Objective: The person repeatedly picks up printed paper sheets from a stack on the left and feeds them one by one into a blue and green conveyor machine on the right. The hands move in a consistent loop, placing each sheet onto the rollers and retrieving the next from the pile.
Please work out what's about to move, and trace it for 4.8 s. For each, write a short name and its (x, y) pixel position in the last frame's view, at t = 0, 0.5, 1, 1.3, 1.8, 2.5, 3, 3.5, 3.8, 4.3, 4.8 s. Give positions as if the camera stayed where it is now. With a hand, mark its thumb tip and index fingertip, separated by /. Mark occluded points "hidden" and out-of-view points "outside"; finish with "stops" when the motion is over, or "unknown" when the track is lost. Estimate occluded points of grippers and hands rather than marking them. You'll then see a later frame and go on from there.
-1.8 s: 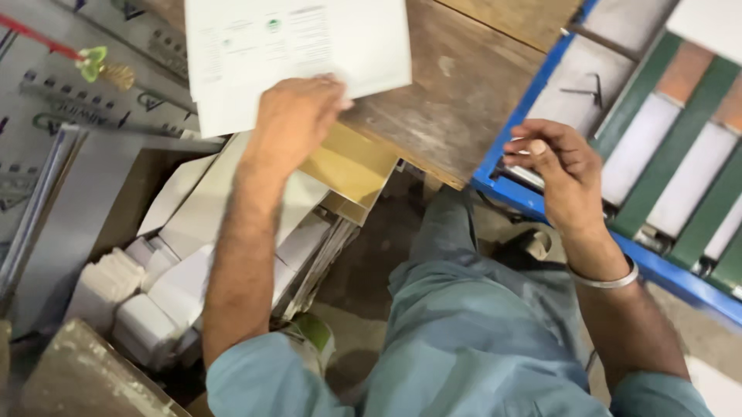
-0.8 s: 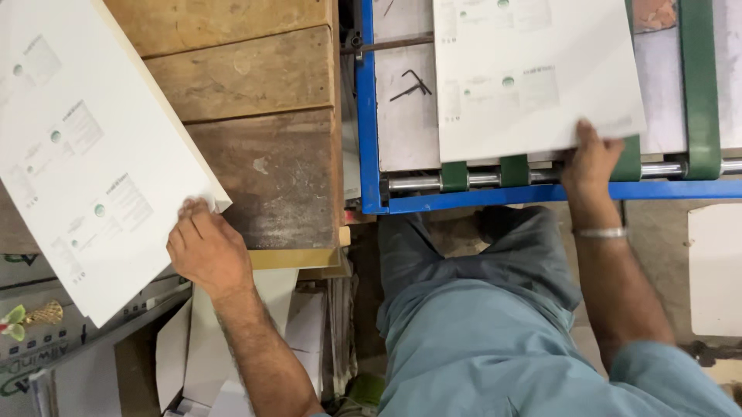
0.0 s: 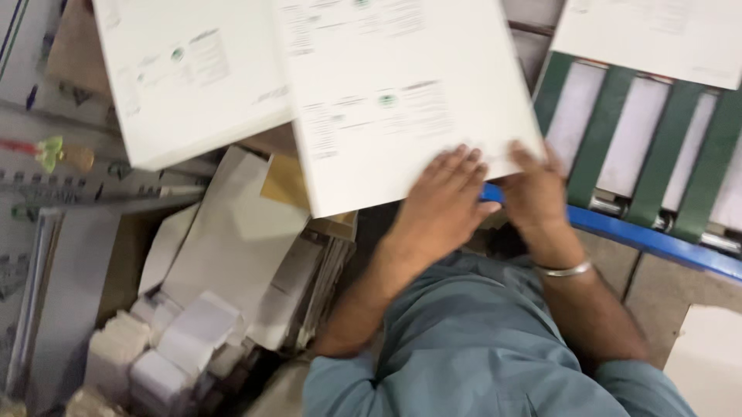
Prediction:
stack of printed sheets: (191, 70) (215, 30) (238, 2) (238, 12) (278, 54) (307, 107) (368, 63) (343, 52) stops
printed paper sheet: (406, 81) (669, 131) (630, 116) (636, 93) outside outside outside hidden hidden hidden hidden
printed paper sheet: hidden hidden hidden hidden hidden hidden hidden (376, 51) (477, 52) (663, 61) (697, 21)
printed paper sheet: hidden hidden hidden hidden hidden hidden hidden hidden (323, 37) (369, 23) (366, 27)
left hand: (476, 193)/(467, 150) (131, 95)/(159, 103) (183, 116)/(224, 136) (188, 121)/(220, 130) (244, 141)/(238, 135) (309, 233)/(294, 208) (283, 150)/(274, 161) (394, 171)/(398, 147) (523, 212)/(523, 166) (415, 174)/(421, 151) (396, 174)/(409, 140)
right hand: (518, 149)/(514, 134) (712, 241)/(720, 231) (667, 231)/(673, 223) (688, 182)/(692, 176) (532, 70)/(525, 64) (464, 100)/(470, 115) (488, 95)/(474, 107) (543, 155)/(516, 148) (559, 154)/(562, 146) (696, 112)/(714, 112) (671, 94)/(642, 101)

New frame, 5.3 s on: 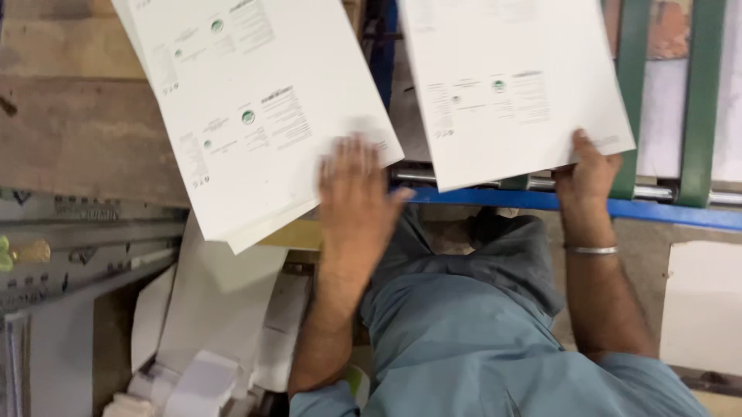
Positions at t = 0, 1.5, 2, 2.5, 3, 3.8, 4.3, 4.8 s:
stack of printed sheets: (255, 98) (255, 98) (255, 98) (262, 92) (288, 82) (259, 66) (275, 43) (258, 9)
printed paper sheet: (255, 93) (545, 122) (565, 127) (543, 88) outside stops
left hand: (407, 191)/(375, 151) (264, 230)/(205, 217) (255, 232)/(193, 216) (203, 231)/(215, 205) (232, 196)/(216, 194) (198, 176)/(128, 161) (244, 122)/(192, 108) (346, 150)/(341, 120)
right hand: (577, 134)/(596, 120) (632, 192)/(644, 168) (623, 230)/(633, 219) (604, 173)/(604, 164) (414, 79)/(412, 91) (370, 100)/(378, 99) (358, 34)/(363, 38) (466, 117)/(453, 115)

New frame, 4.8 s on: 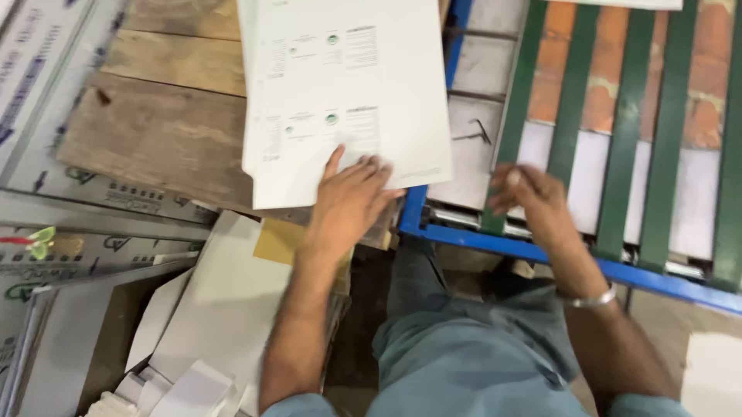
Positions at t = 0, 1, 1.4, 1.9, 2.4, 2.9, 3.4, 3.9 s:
printed paper sheet: (350, 87) (602, 49) (616, 25) hidden hidden hidden hidden hidden
printed paper sheet: hidden (358, 29) (368, 26) (605, 129) (583, 122) (608, 116) hidden hidden
printed paper sheet: hidden hidden hidden (337, 39) (333, 64) (445, 138) (610, 181) (604, 205)
left hand: (388, 186)/(386, 159) (371, 169)/(377, 153) (383, 175)/(392, 143) (393, 162)/(387, 127) (375, 183)/(382, 158) (508, 260)/(515, 227) outside/(569, 380) (452, 168)/(439, 119)
right hand: (502, 169)/(488, 166) (639, 78)/(638, 74) (538, 166)/(520, 150) (639, 216)/(653, 208) (605, 198)/(598, 194) (518, 234)/(506, 218) (650, 261)/(671, 251) (622, 320)/(633, 310)

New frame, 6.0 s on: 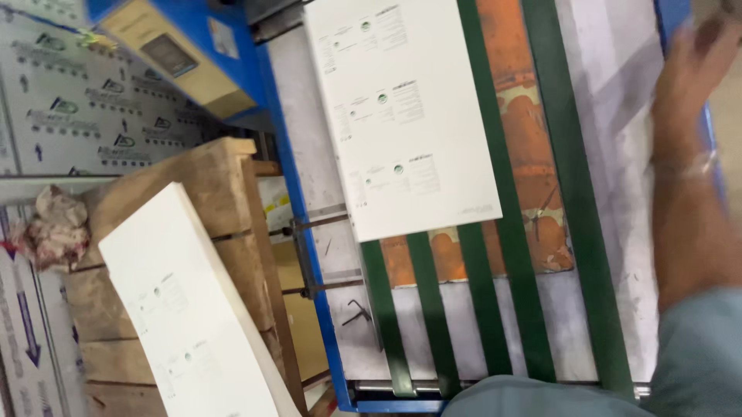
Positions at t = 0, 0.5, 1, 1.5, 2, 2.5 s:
printed paper sheet: (188, 313) (270, 304) (466, 160) (439, 134) (472, 159) hidden
printed paper sheet: hidden (189, 368) (189, 368) (193, 244) (342, 260) (477, 243)
printed paper sheet: hidden hidden hidden hidden (175, 300) (199, 282)
left hand: (336, 373)/(315, 348) (416, 370)/(391, 341) (291, 328)/(261, 309) (286, 339)/(277, 306) (421, 359)/(389, 313) (283, 310)/(279, 299)

